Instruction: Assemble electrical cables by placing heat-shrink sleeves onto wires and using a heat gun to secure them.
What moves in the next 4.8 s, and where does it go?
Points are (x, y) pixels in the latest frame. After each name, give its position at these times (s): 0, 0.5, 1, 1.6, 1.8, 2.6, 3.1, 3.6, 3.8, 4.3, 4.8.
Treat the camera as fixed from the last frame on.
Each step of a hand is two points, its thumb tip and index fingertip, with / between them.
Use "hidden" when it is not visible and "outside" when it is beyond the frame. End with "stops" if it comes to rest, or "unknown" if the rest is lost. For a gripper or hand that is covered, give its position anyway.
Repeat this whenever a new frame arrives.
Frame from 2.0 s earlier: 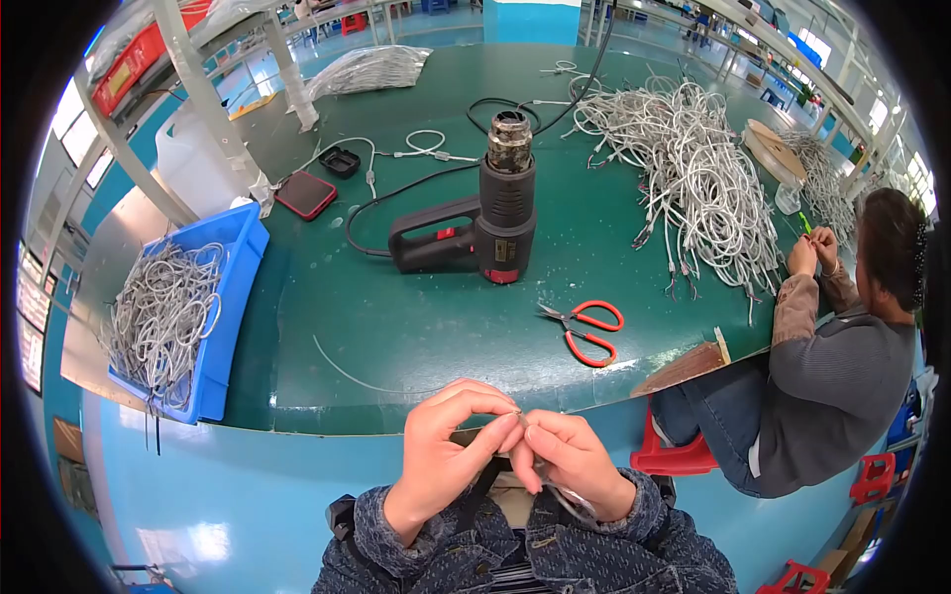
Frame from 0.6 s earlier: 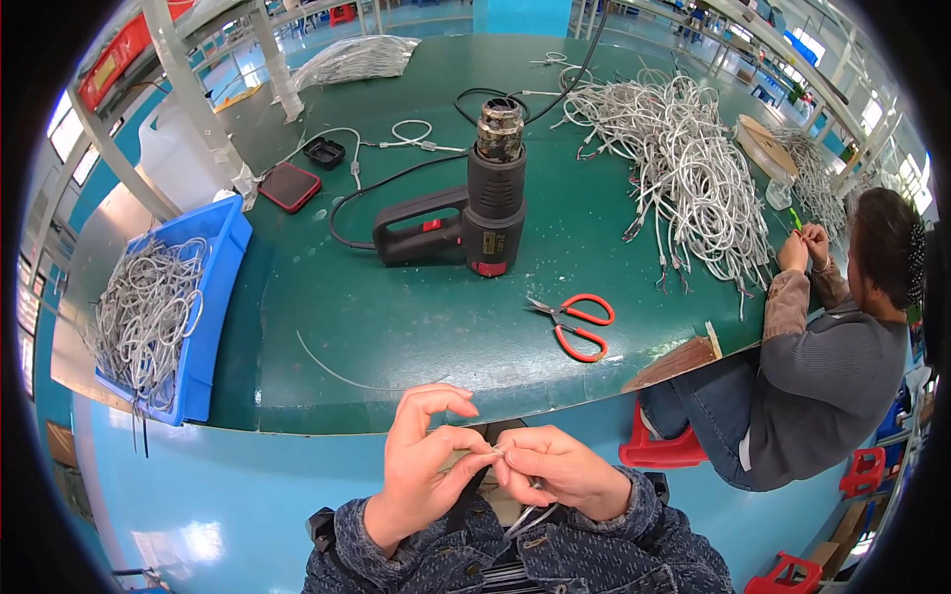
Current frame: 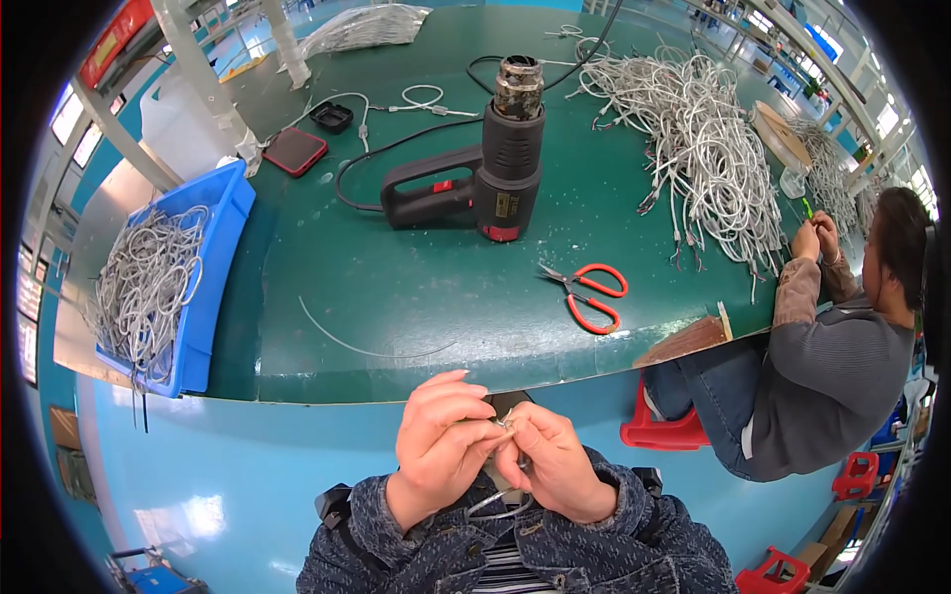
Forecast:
white cable: (520, 469) (515, 458) (514, 454) (516, 455) (517, 456) (490, 424) (497, 393) (489, 396) (486, 400) (431, 393) (403, 421)
left hand: (509, 434)/(498, 427) (502, 432)/(499, 417) (494, 421)/(496, 406) (490, 410)/(484, 406) (491, 412)/(485, 408) (479, 400)/(484, 396) (493, 402)/(496, 397) (488, 404)/(495, 391) (474, 401)/(482, 388) (439, 383)/(444, 370) (449, 398)/(452, 384)
right hand: (523, 416)/(500, 441) (516, 426)/(497, 447) (517, 417)/(496, 439) (512, 416)/(493, 444) (513, 417)/(494, 448) (524, 398)/(520, 389) (507, 399)/(513, 392) (506, 398)/(501, 384) (513, 398)/(510, 382) (490, 392)/(487, 370) (626, 291)/(613, 260)

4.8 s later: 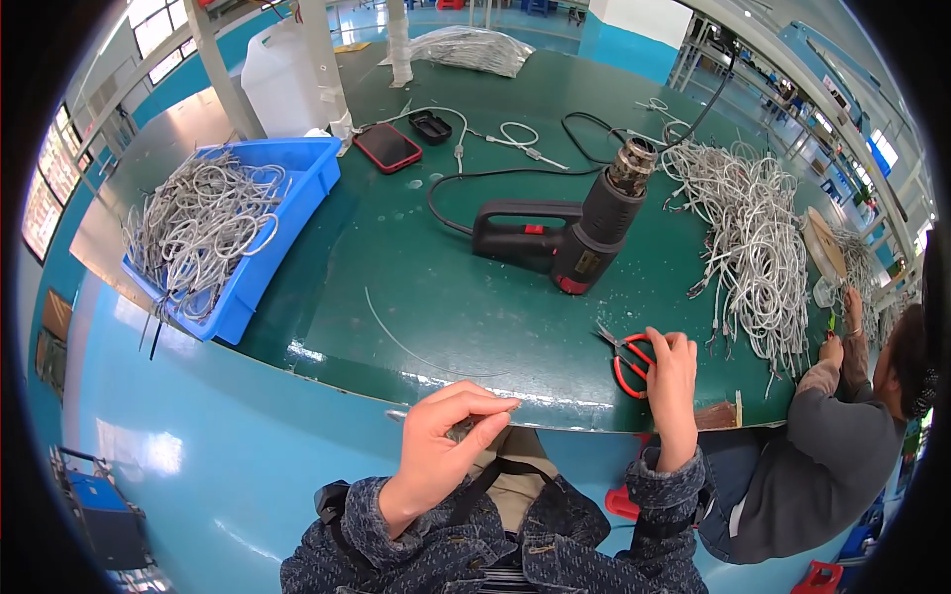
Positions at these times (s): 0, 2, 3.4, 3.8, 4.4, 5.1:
red-handled scissors: (630, 359) (567, 429) (579, 427) (579, 425) (580, 435) (576, 466)
white cable: (453, 428) (486, 438) hidden (460, 454) (465, 452) (475, 465)
right hand: (662, 360)/(658, 331) (535, 433)/(553, 389) (578, 446)/(549, 429) (576, 445)/(548, 428) (583, 453)/(556, 429) (566, 476)/(543, 455)

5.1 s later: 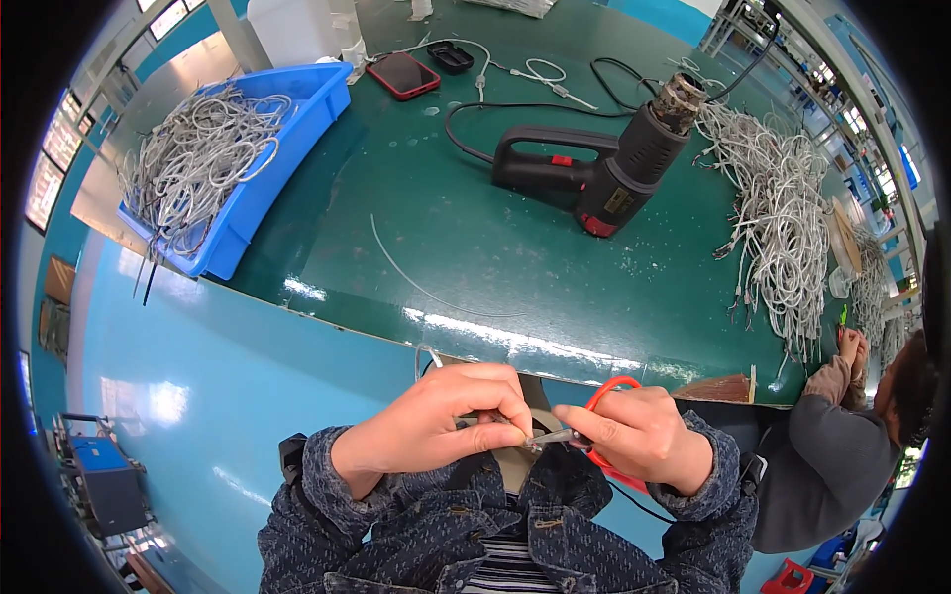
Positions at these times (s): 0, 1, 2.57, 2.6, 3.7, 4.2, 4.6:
red-handled scissors: (594, 428) (587, 449) (585, 440) (585, 440) (597, 436) stops
white cable: (483, 419) (493, 429) (495, 435) (496, 435) (476, 417) stops
left hand: (523, 445)/(522, 438) (523, 454)/(519, 449) (523, 459)/(518, 456) (523, 460)/(518, 457) (514, 451)/(512, 445) stops
right hand: (580, 437)/(560, 412) (575, 461)/(554, 428) (579, 457)/(549, 430) (581, 459)/(552, 431) (596, 441)/(566, 417) (598, 441)/(564, 418) unknown

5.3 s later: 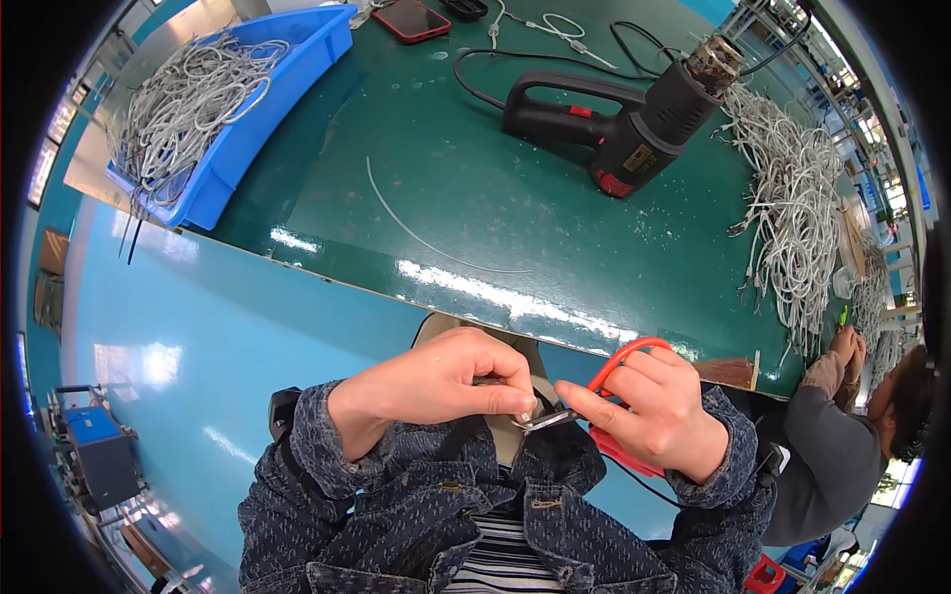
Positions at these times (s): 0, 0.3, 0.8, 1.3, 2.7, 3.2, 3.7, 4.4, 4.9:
red-handled scissors: (599, 402) (604, 409) (570, 374) (587, 383) (605, 372) (605, 372) (602, 371) (599, 387) (603, 405)
white cable: (498, 389) (499, 385) (502, 359) (516, 377) hidden (482, 386) (486, 385) (492, 384) (496, 388)
left hand: (531, 410)/(519, 412) (533, 405)/(521, 405) (524, 360)/(518, 355) (515, 369)/(516, 380) unknown
right hand: (604, 409)/(570, 384) (597, 411)/(577, 386) (526, 376)/(549, 327) (541, 390)/(553, 341) (610, 388)/(571, 368) (610, 388)/(571, 367) (606, 388)/(567, 368) (593, 402)/(558, 372) (606, 413)/(570, 382)

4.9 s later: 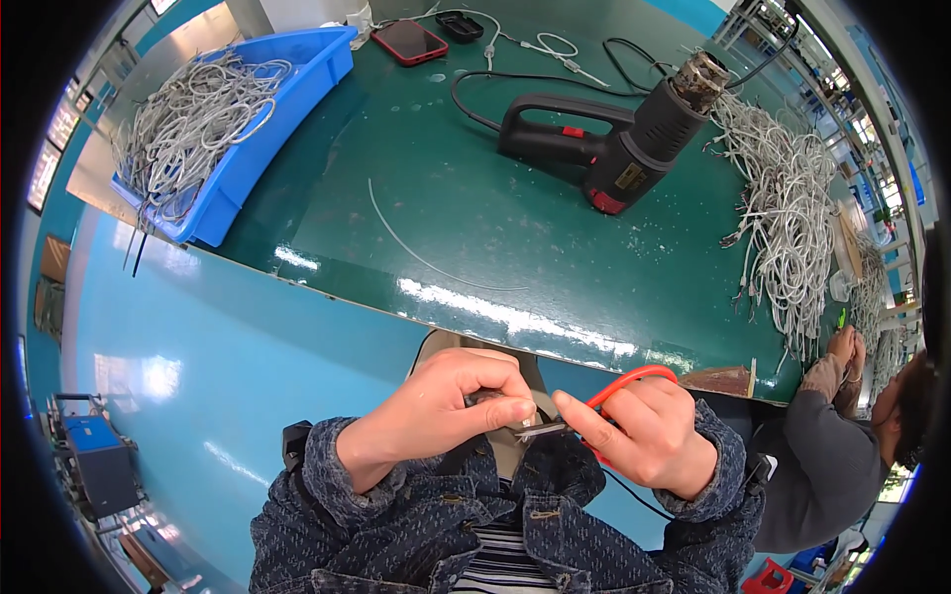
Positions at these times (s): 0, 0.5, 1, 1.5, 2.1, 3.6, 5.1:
red-handled scissors: (597, 416) (606, 409) (600, 403) (624, 377) (609, 383) (600, 406) (582, 375)
white cable: (495, 401) (495, 398) (496, 395) (508, 386) (506, 397) (496, 401) (513, 399)
left hand: (529, 411)/(519, 418) (523, 413)/(518, 418) (529, 408)/(522, 411) (522, 387)/(522, 389) (522, 409)/(523, 406) (521, 420)/(528, 415) (521, 386)/(517, 403)
right hand: (601, 424)/(564, 395) (593, 415)/(569, 388) (591, 413)/(564, 386) (619, 388)/(597, 357) (603, 399)/(575, 377) (587, 413)/(561, 383) (549, 393)/(552, 340)

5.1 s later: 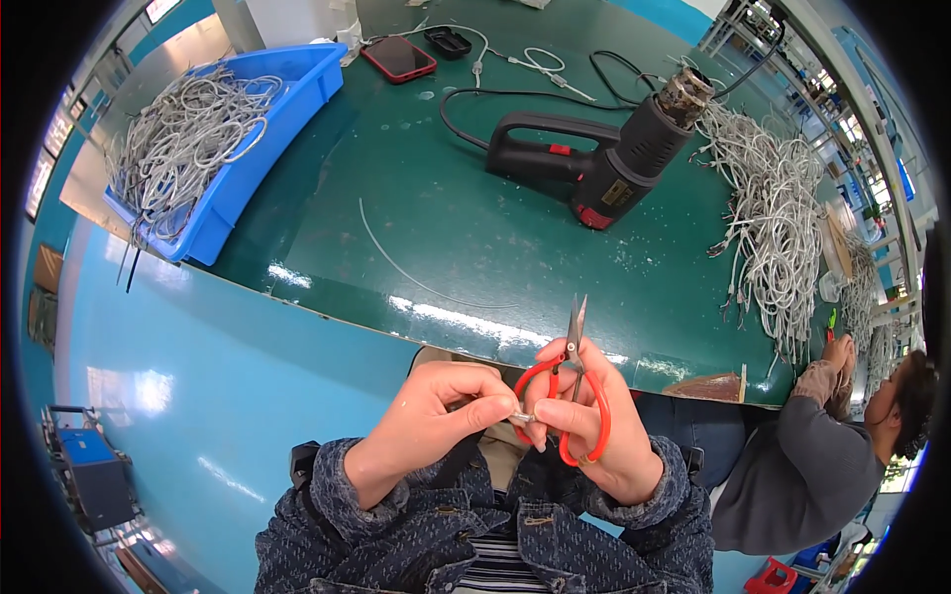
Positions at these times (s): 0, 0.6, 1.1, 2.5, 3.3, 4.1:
red-handled scissors: (571, 389) (581, 425) (573, 420) (594, 401) (598, 413) (591, 409)
white cable: (505, 414) (501, 422) (514, 412) (493, 419) (512, 432) (494, 404)
left hand: (512, 402)/(509, 418) (516, 399)/(513, 415) (519, 396)/(518, 411) (517, 427)/(509, 436) (532, 420)/(519, 441) (531, 415)/(507, 432)
right hand: (539, 407)/(541, 356) (538, 426)/(556, 410) (540, 427)/(558, 405) (601, 423)/(561, 390) (607, 430)/(565, 405) (599, 428)/(559, 397)

